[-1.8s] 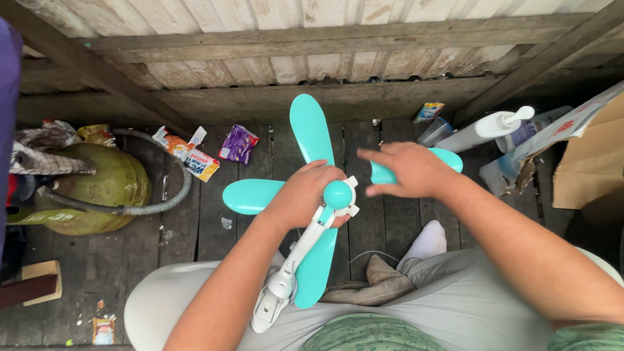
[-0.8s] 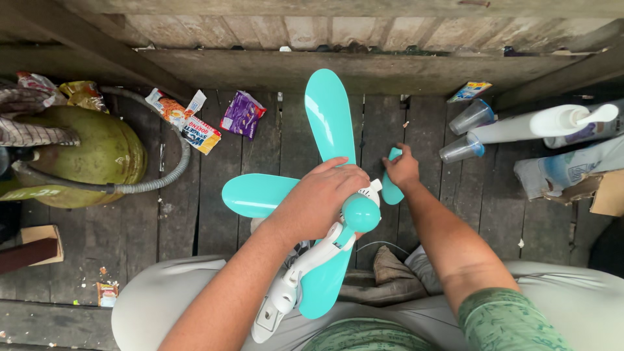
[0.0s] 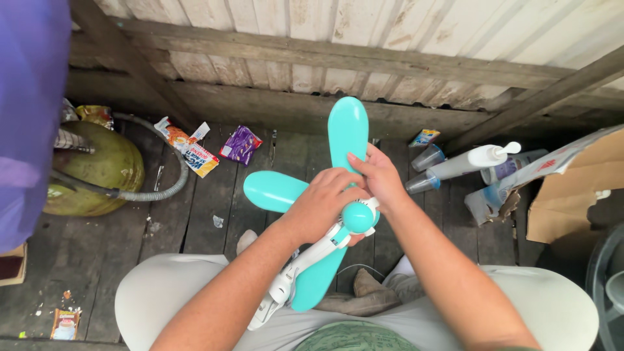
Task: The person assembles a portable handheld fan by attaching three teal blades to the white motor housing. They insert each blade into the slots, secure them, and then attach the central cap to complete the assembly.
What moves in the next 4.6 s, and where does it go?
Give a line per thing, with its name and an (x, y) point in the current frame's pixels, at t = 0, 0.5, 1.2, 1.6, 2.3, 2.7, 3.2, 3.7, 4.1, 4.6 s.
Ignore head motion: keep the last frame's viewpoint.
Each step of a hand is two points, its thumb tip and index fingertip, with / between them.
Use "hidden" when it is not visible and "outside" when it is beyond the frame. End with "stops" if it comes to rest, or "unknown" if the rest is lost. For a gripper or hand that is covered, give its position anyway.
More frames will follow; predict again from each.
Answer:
white fan body with teal cap and clip arm: (359, 215) (360, 215) (358, 214) (383, 251) (332, 186) (325, 179) (325, 178) (306, 155) (310, 142) (345, 127)
teal fan blade: (348, 136) (361, 146) (361, 148) (425, 120) (379, 172) (353, 194) (347, 210) (346, 203) stops
teal fan blade: (318, 277) (318, 273) (317, 270) (324, 298) (319, 246) (315, 237) (315, 232) (331, 213) (351, 199) (356, 191)
teal fan blade: (277, 191) (284, 185) (285, 183) (313, 201) (260, 185) (256, 181) (258, 181) (251, 199) (272, 181) (297, 161)
left hand: (361, 233)/(366, 197) (366, 238)/(350, 190) (361, 239)/(356, 192) (366, 243)/(384, 222) (344, 206)/(326, 170) (339, 199)/(318, 164) (339, 196)/(316, 162) (328, 166)/(301, 144) (325, 154)/(295, 126) (344, 178)/(336, 160)
right hand: (351, 155)/(346, 147) (360, 157)/(356, 153) (359, 155)/(357, 154) (414, 126)/(412, 121) (375, 178)/(377, 171) (355, 193)/(354, 177) (336, 193)/(334, 188) (331, 156)/(321, 157) (335, 190)/(324, 167) (348, 184)/(347, 155)

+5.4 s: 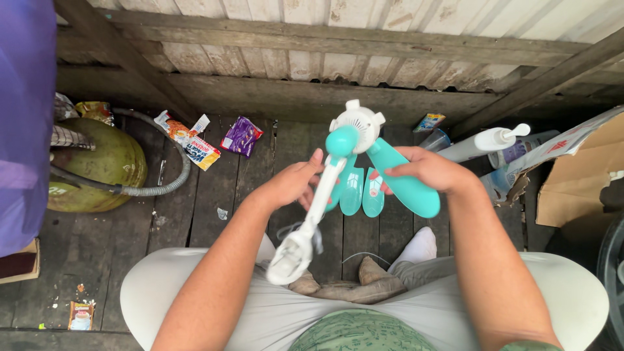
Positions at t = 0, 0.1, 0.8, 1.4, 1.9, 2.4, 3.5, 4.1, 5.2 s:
white fan body with teal cap and clip arm: (352, 132) (349, 140) (353, 170) (328, 177) (337, 186) (341, 185) (313, 170) (311, 171) (297, 151)
teal fan blade: (404, 178) (407, 186) (433, 180) (407, 162) (395, 178) (396, 176) (391, 173) (380, 152) (363, 148)
teal fan blade: (337, 185) (335, 198) (364, 215) (363, 236) (361, 239) (369, 237) (340, 225) (338, 219) (354, 187)
left hand: (320, 154)/(335, 183) (322, 162)/(332, 176) (361, 200)/(362, 148) (349, 176)/(340, 160) (353, 187)/(343, 175) (355, 183)/(344, 176) (329, 172)/(321, 160) (329, 171)/(321, 157) (316, 144)/(302, 139)
right hand: (388, 173)/(372, 163) (389, 182)/(373, 180) (411, 192)/(390, 191) (365, 189)/(348, 158) (365, 200)/(344, 172) (367, 193)/(349, 171) (391, 172)/(382, 161) (377, 158)/(368, 148) (341, 182)/(333, 169)

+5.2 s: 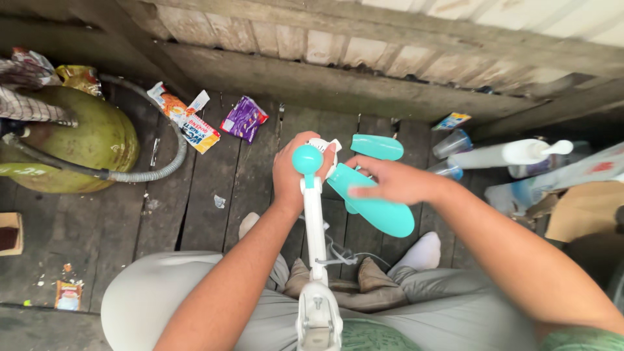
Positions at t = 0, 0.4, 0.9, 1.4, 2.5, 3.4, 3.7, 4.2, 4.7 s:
white fan body with teal cap and clip arm: (313, 156) (351, 180) (366, 197) (362, 199) (336, 183) (333, 174) (332, 174) (346, 177) (373, 204)
teal fan blade: (372, 202) (438, 228) (438, 210) (440, 211) (435, 191) (347, 160) (344, 160) hidden hidden
left hand: (335, 150)/(319, 143) (371, 202)/(356, 156) (372, 220)/(383, 179) (359, 221)/(377, 180) (343, 203)/(351, 164) (337, 194)/(344, 156) (336, 196)/(344, 156) (355, 200)/(361, 156) (391, 245)/(392, 177)
right hand: (358, 193)/(348, 176) (400, 209)/(388, 184) (416, 202)/(398, 178) (381, 214)/(373, 177) (408, 181)/(406, 155) (347, 168)/(352, 165) (347, 171)/(356, 158) (367, 184)/(339, 146) (398, 175)/(361, 170)

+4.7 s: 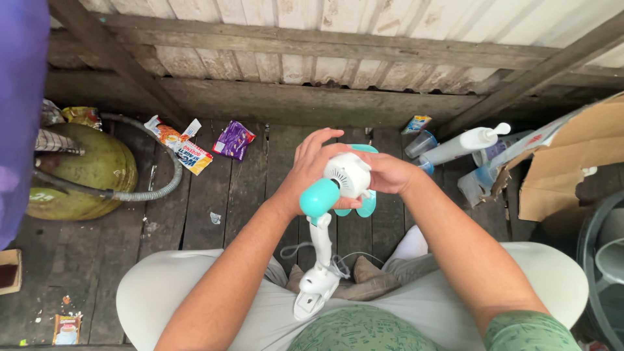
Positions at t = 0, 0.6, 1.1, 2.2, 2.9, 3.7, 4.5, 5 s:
white fan body with teal cap and clip arm: (343, 178) (372, 178) (380, 174) (394, 161) (395, 159) (386, 175) (382, 181) (386, 174)
teal fan blade: hidden (335, 168) (335, 168) (324, 165) (324, 133) (344, 184) (326, 190) (330, 194)
left hand: (359, 206)/(351, 149) (340, 208)/(348, 173) (342, 148)/(374, 165) (329, 183)/(311, 164) (313, 145)/(312, 127) (336, 177)/(332, 179) (324, 187)/(327, 179) (338, 191)/(336, 185)
right hand: (361, 154)/(333, 157) (389, 149)/(362, 169) (410, 183)/(376, 149) (401, 163)/(379, 160) (403, 165)/(384, 157) (392, 178)/(386, 161) (382, 196)/(376, 160) (380, 184)/(391, 151)

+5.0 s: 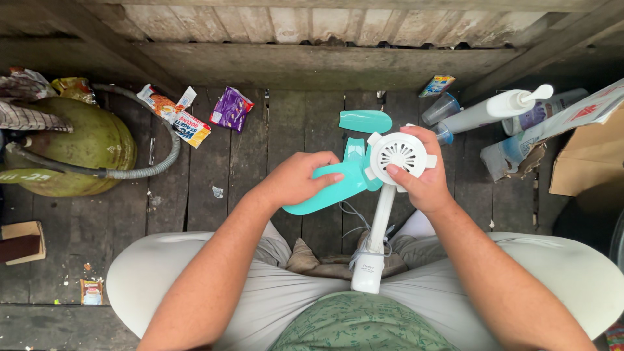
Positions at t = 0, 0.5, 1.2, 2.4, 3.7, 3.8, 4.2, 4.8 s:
white fan body with teal cap and clip arm: (398, 159) (396, 160) (406, 162) (436, 149) (413, 164) (415, 163) (409, 168) (396, 174)
teal fan blade: (354, 155) (354, 155) (354, 155) (352, 157) (322, 140) (321, 140) (321, 144) (323, 153)
teal fan blade: (327, 188) (328, 192) (343, 204) (377, 182) (355, 202) (355, 201) (356, 205) (354, 218)
left hand: (341, 179)/(339, 171) (346, 181)/(345, 179) (361, 182)/(365, 182) (348, 167)/(343, 153) (305, 127)/(311, 115) (304, 128)/(310, 116) (305, 130)/(311, 118) (310, 138)/(315, 123)
right hand: (390, 170)/(405, 132) (388, 171)/(402, 131) (396, 175)/(408, 132) (428, 165)/(449, 115) (406, 184)/(409, 135) (407, 185)/(411, 135) (401, 188)/(401, 143) (387, 190)/(385, 150)

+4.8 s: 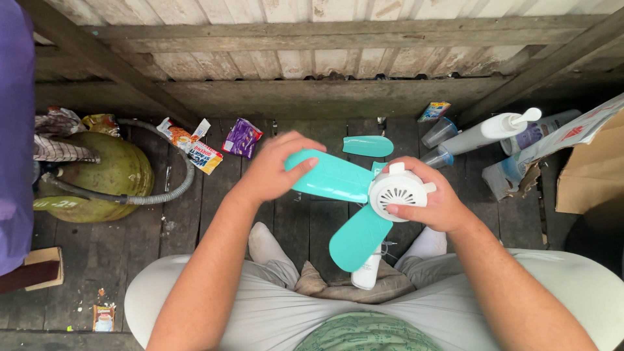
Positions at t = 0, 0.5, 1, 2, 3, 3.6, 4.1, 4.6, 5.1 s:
white fan body with teal cap and clip arm: (398, 195) (389, 201) (382, 204) (349, 179) (338, 170) (363, 196) (361, 188) (365, 185) (356, 176)
teal fan blade with round sticker: (378, 173) (378, 173) (378, 173) (378, 173) (382, 183) (368, 151) (353, 159) (334, 156) (327, 141)
teal fan blade: (330, 176) (319, 180) (316, 183) (303, 116) (292, 112) (327, 142) (321, 139) (324, 146) hidden
teal fan blade: (360, 238) (354, 239) (349, 242) (277, 195) (267, 190) hidden hidden hidden (332, 240)
left hand: (317, 163)/(322, 150) (344, 179)/(336, 172) (347, 180)/(341, 176) (347, 207)/(357, 165) (331, 202)/(347, 157) (357, 224)/(371, 177) (359, 213)/(358, 155) (373, 214)/(351, 149) (363, 209)/(347, 139)
right hand: (391, 210)/(387, 173) (380, 215)/(378, 180) (373, 216)/(373, 184) (397, 137)/(388, 132) (384, 186)/(383, 178) (383, 154)/(384, 144) (375, 184)/(391, 144) (381, 214)/(374, 156) (372, 211)/(377, 172)

